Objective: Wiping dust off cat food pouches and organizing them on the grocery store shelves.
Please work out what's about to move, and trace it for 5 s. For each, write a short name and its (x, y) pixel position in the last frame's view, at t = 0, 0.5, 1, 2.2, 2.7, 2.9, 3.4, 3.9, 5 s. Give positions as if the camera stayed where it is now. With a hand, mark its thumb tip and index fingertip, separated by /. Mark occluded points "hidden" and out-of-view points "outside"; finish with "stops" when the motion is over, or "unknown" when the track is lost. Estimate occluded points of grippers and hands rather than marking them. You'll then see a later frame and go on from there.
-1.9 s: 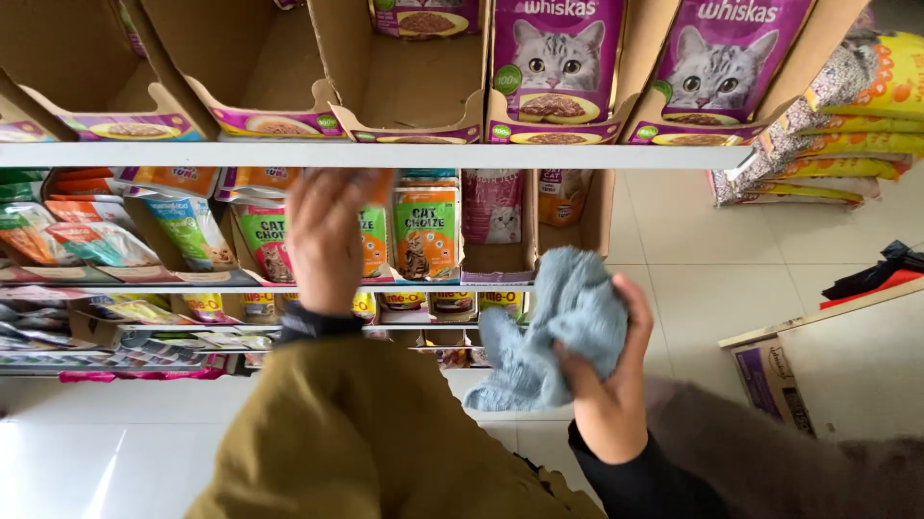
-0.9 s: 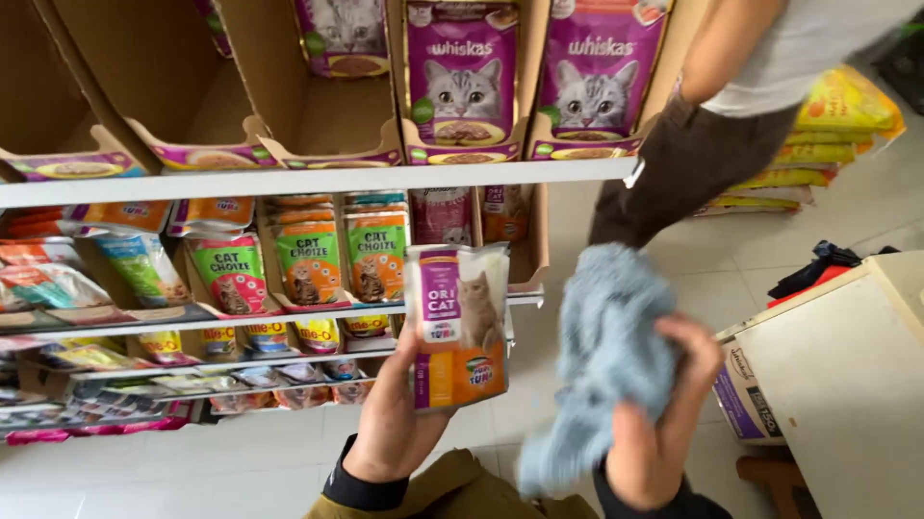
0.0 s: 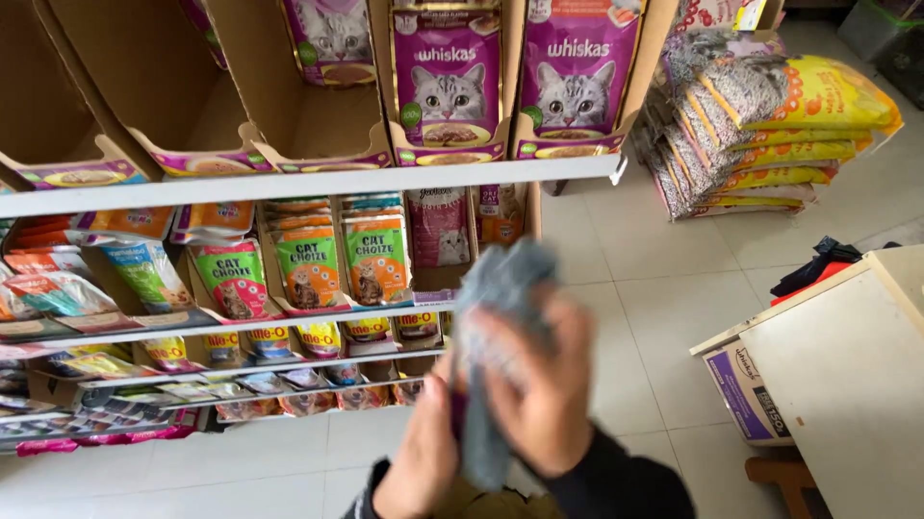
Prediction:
blue-grey cleaning cloth: (502, 324) (472, 344) (502, 329) (498, 421) (511, 368) (468, 384) (507, 316) (541, 353) (476, 428)
Ori Cat tuna pouch: (465, 368) (452, 366) (454, 357) (468, 311) (471, 344) (471, 311) (483, 389) (470, 391) (427, 326)
left hand: (426, 373)/(477, 329) (416, 378)/(457, 349) (452, 400)/(458, 345) (448, 359)/(403, 293) (464, 410)/(506, 348) (423, 369)/(459, 378) (453, 380)/(507, 385) (446, 388)/(479, 343) (379, 325)/(412, 300)
right hand: (480, 351)/(474, 316) (462, 383)/(444, 343) (514, 357)/(566, 276) (503, 366)/(490, 311) (493, 386)/(520, 321) (479, 416)/(468, 353) (500, 375)/(497, 295) (531, 380)/(539, 322) (475, 451)/(456, 403)

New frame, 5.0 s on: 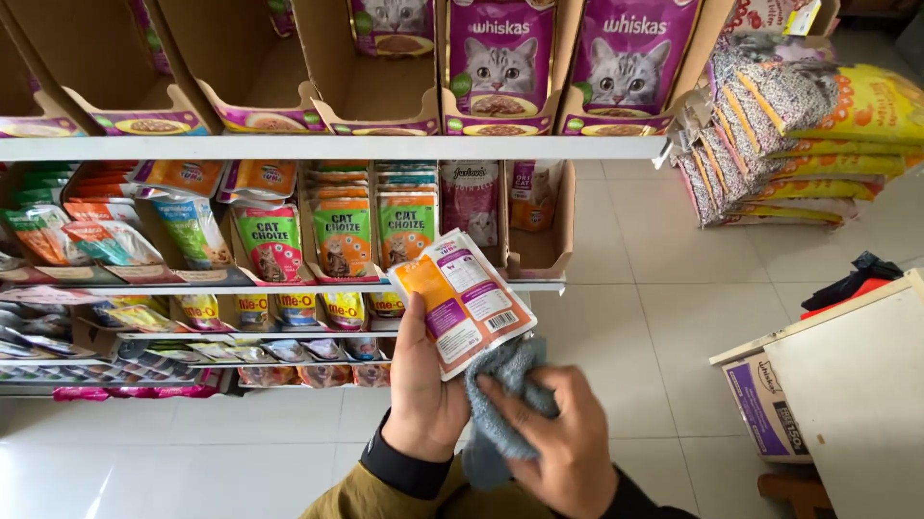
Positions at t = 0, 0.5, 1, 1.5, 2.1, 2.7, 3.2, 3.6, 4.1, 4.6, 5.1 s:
blue-grey cleaning cloth: (505, 404) (508, 406) (530, 357) (538, 420) (539, 438) (514, 356) (516, 324) (520, 316) (484, 304) (473, 377) (474, 376)
Ori Cat tuna pouch: (461, 303) (455, 294) (456, 295) (455, 293) (506, 396) (538, 202) (522, 194) (515, 201) (513, 177) stops
left hand: (414, 297)/(447, 277) (414, 302)/(444, 274) (411, 306)/(426, 273) (416, 299)/(446, 278) (484, 382)/(503, 421) (533, 341)/(516, 274) (529, 323)/(518, 270) (526, 321)/(516, 270) (484, 283)/(477, 271) (299, 210)/(253, 175) (247, 191)/(242, 167)
right hand: (502, 427)/(488, 377) (505, 420)/(502, 341) (524, 395)/(515, 323) (541, 436)/(514, 401) (542, 384)/(534, 341) (572, 191)/(563, 186) (532, 190)/(538, 178) (535, 202)/(522, 184) (495, 288)/(514, 234) (486, 369)/(489, 324) (484, 373)/(487, 326)

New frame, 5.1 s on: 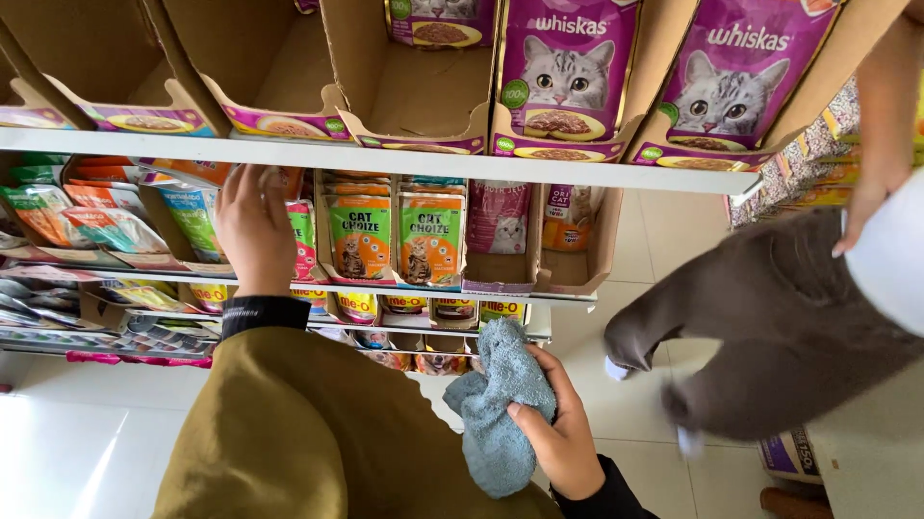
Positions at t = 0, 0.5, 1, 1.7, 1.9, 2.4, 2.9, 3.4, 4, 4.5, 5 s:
blue-grey cleaning cloth: (502, 404) (510, 390) (564, 437) (551, 365) (626, 300) (608, 310) (571, 306) (548, 318) (670, 312) (578, 386) (615, 329)
Ori Cat tuna pouch: (274, 182) (475, 306) (519, 363) (574, 294) (569, 345) (551, 314) (569, 299) (546, 286) (533, 332) (503, 302) (537, 335)
left hand: (270, 188)/(265, 161) (432, 357)/(457, 330) (440, 360)/(469, 321) (487, 290)/(575, 277) (527, 306)/(606, 281) (456, 292)/(552, 262) (476, 305)/(554, 270) (461, 296)/(547, 277) (452, 324)/(516, 284) (460, 290)/(483, 250) (486, 313)/(532, 289)
right hand: (514, 402)/(519, 349) (538, 366)/(540, 319) (542, 379)/(536, 336) (535, 404)/(529, 378) (590, 324)/(598, 290) (593, 336)/(585, 310) (563, 340)/(548, 297) (545, 362)/(518, 324) (659, 292)/(671, 252) (574, 403)/(562, 366) (605, 347)/(594, 312)

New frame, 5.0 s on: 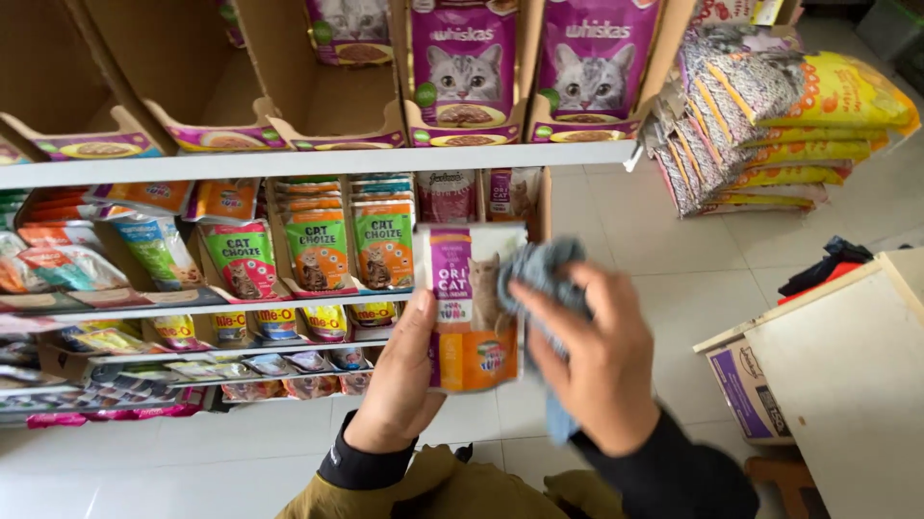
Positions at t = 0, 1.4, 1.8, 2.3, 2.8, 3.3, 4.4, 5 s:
blue-grey cleaning cloth: (546, 296) (494, 357) (491, 342) (521, 448) (475, 392) (468, 389) (500, 384) (499, 396)
Ori Cat tuna pouch: (471, 306) (481, 283) (483, 278) (494, 322) (481, 305) (474, 310) (444, 303) (437, 288)
left hand: (427, 294)/(472, 271) (426, 298)/(492, 281) (434, 307)/(486, 290) (493, 334)/(467, 282) (398, 317)/(491, 296) (388, 321)/(469, 292) (400, 292)/(439, 273) (415, 290)/(433, 271)
right hand: (541, 314)/(524, 282) (495, 389)/(472, 365) (492, 380)/(473, 342) (538, 390)/(526, 319) (465, 432)/(445, 399) (455, 428)/(440, 398) (494, 410)/(490, 384) (491, 393)/(495, 344)

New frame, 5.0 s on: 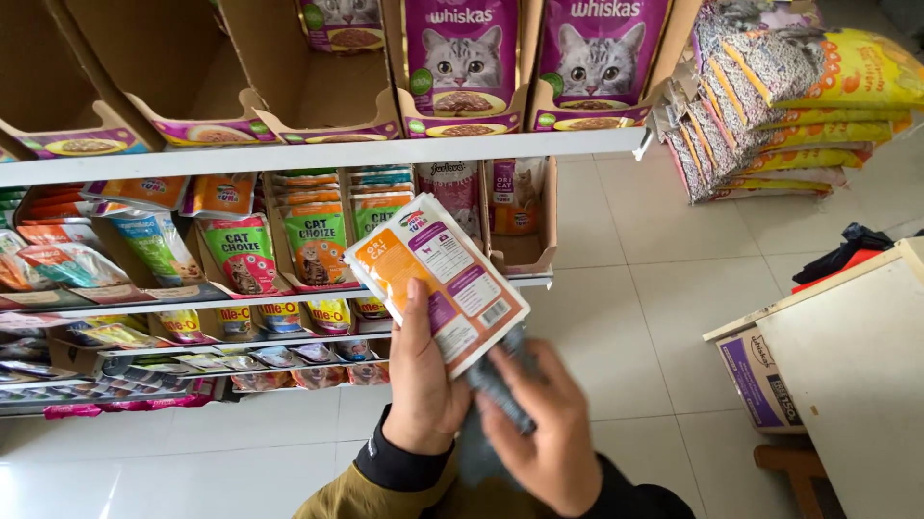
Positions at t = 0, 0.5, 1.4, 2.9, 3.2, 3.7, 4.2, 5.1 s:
blue-grey cleaning cloth: (498, 396) (581, 378) (561, 246) (582, 238) (498, 303) (222, 335) (193, 297) (409, 427)
Ori Cat tuna pouch: (436, 284) (470, 313) (533, 203) (511, 186) (522, 182) stops
Ori Cat tuna pouch: (139, 192) (139, 192) (139, 192) (139, 192) (139, 192) (139, 192) (162, 202) (335, 336)
left hand: (411, 287)/(430, 267) (445, 298)/(458, 288) (532, 311)/(523, 276) (536, 306)/(515, 278) (425, 314)/(423, 306) (100, 285)/(90, 270) (110, 201)/(104, 229) (273, 345)/(310, 307)
right hand: (490, 393)/(494, 343) (562, 377)/(561, 366) (548, 201)/(543, 184) (508, 241)/(503, 226) (464, 272)/(450, 246) (177, 306)/(158, 251) (136, 259)/(165, 190) (412, 394)/(423, 365)

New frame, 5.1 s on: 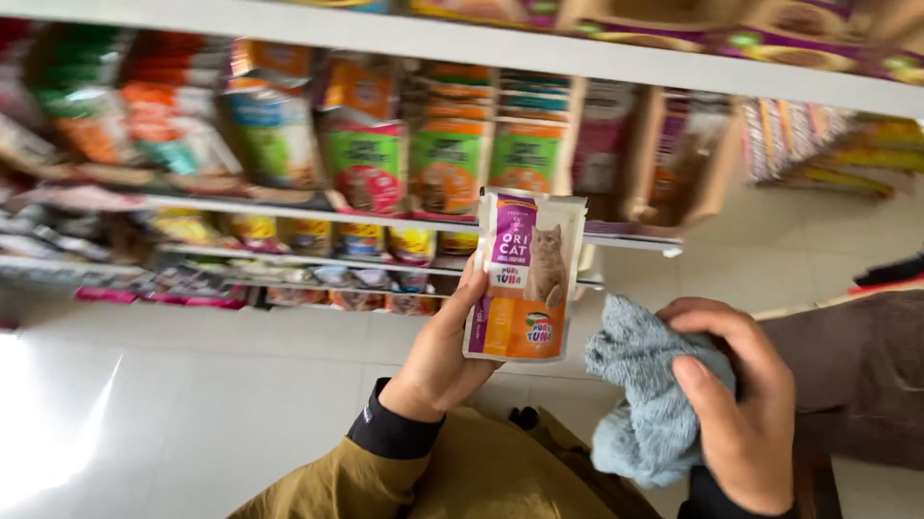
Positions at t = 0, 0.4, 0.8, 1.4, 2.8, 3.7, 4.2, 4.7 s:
blue-grey cleaning cloth: (653, 389) (746, 294) (739, 358) (725, 363) (724, 349) (808, 251) (831, 274) (768, 295)
Ori Cat tuna pouch: (524, 274) (660, 296) (715, 270) (695, 250) (704, 244) (718, 313) (697, 331) (682, 345)
left hand: (484, 271)/(509, 237) (640, 287)/(681, 272) (619, 272)/(686, 241) (591, 278)/(682, 234) (619, 266)/(681, 224) (699, 322)/(709, 264) (702, 351)/(711, 300) (695, 365)/(702, 362)
right hand: (673, 357)/(667, 328) (731, 291)/(738, 261) (709, 392)/(688, 368) (712, 393)/(685, 365) (714, 363)/(685, 351) (815, 263)/(811, 227) (869, 268)/(877, 234) (779, 309)/(765, 271)

